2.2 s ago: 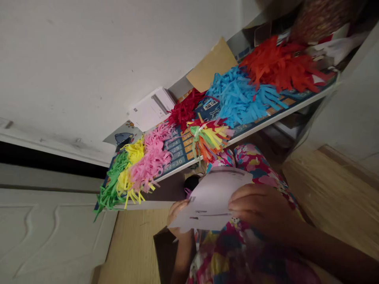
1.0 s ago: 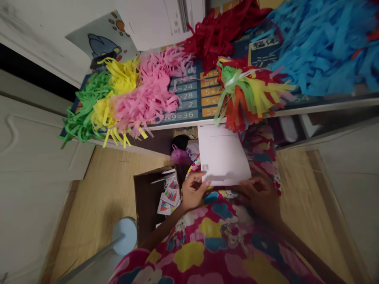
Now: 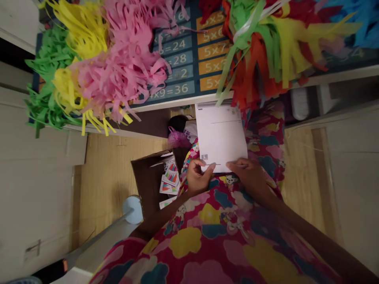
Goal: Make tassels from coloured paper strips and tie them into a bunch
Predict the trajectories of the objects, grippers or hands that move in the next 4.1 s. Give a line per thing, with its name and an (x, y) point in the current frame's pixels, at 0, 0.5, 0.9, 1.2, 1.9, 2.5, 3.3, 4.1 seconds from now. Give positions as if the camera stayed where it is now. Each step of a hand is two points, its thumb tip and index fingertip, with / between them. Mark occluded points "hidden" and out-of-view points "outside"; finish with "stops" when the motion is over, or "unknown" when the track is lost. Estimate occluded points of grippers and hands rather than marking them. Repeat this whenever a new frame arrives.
white printed card package: (221, 137) (220, 136) (216, 137) (198, 147) (175, 198) (249, 159) (240, 161) (261, 201)
left hand: (216, 164)/(202, 166) (218, 167)/(202, 166) (210, 162)/(197, 157) (190, 170)/(191, 165) (157, 175)/(154, 177) (225, 123)/(224, 139) (189, 131)/(216, 141) (268, 182)/(243, 167)
right hand: (228, 163)/(239, 173) (226, 159)/(234, 167) (230, 160)/(231, 160) (216, 166)/(220, 176) (144, 162)/(164, 161) (330, 109)/(287, 117) (311, 119)/(278, 119) (307, 181)/(249, 160)

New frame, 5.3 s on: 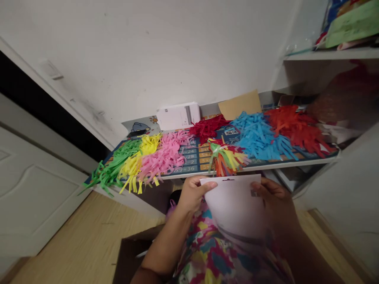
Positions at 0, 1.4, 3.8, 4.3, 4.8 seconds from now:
white printed card package: (238, 209) (236, 201) hidden hidden (290, 249)
brown cardboard sheet: (240, 105) (240, 105) (240, 88) (292, 111) (285, 200)
right hand: (251, 183)/(248, 181) (245, 183)/(244, 186) (255, 78)/(256, 81) (348, 86)/(332, 86) (291, 180)/(303, 192)

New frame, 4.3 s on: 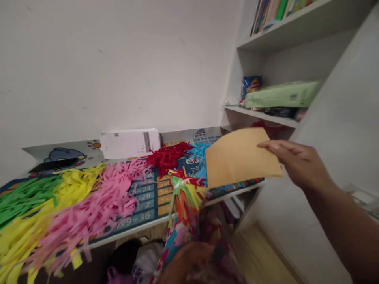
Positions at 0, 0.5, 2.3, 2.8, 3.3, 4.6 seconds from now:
white printed card package: hidden outside outside outside (177, 281) (183, 245)
brown cardboard sheet: (242, 156) hidden hidden hidden (151, 259) (178, 217)
right hand: (271, 145)/(261, 141) (254, 229)/(265, 241) outside outside unknown

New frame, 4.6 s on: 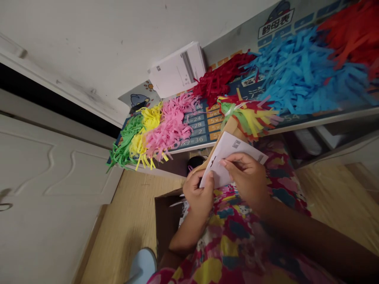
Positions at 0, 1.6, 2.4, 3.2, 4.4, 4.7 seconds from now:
white printed card package: (231, 159) (224, 164) (229, 159) (229, 161) (254, 189) (251, 188)
brown cardboard sheet: (224, 136) (217, 133) (223, 134) (222, 133) (253, 137) (260, 138)
left hand: (209, 172)/(211, 173) (201, 171)/(204, 173) (207, 172)/(209, 174) (209, 174)/(211, 174) (219, 176)/(219, 181) (208, 168)/(206, 171)
right hand: (221, 160)/(226, 165) (239, 171)/(238, 170) (219, 162)/(223, 165) (217, 161)/(221, 165) (267, 157)/(255, 147) (266, 161)/(258, 166)

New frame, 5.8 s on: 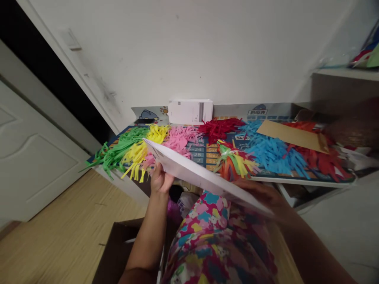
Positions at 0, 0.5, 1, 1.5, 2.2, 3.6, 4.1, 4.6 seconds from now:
white printed card package: (204, 177) (199, 146) (199, 146) (207, 146) (211, 147) (231, 168) (235, 186) (241, 184)
multicoloured tassel bunch: (235, 161) (235, 161) (231, 161) (255, 163) (238, 187) hidden hidden hidden
left hand: (161, 159)/(164, 156) (204, 165)/(206, 149) (194, 155)/(198, 143) (213, 156)/(216, 148) (222, 158)/(223, 150) (214, 146)/(209, 152) (206, 177)/(205, 168) (220, 206)/(222, 201)
right hand: (248, 200)/(233, 187) (214, 158)/(209, 153) (217, 159)/(221, 147) (258, 156)/(269, 138) (232, 172)/(225, 162) unknown

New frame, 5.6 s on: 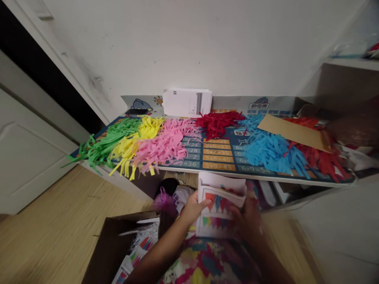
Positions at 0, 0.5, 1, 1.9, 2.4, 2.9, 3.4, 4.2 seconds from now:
left hand: (211, 199)/(210, 194) (212, 192)/(211, 189) (213, 197)/(205, 180) (213, 178)/(216, 176) (214, 178)/(219, 179) (217, 183)/(215, 185) (215, 180)/(215, 177) (219, 191)/(220, 185)
right hand: (230, 205)/(235, 192) (239, 207)/(235, 209) (240, 198)/(244, 188) (240, 182)/(239, 172) (241, 182)/(237, 177) (241, 189)/(236, 187) (235, 187)/(231, 182) (238, 192)/(230, 188)

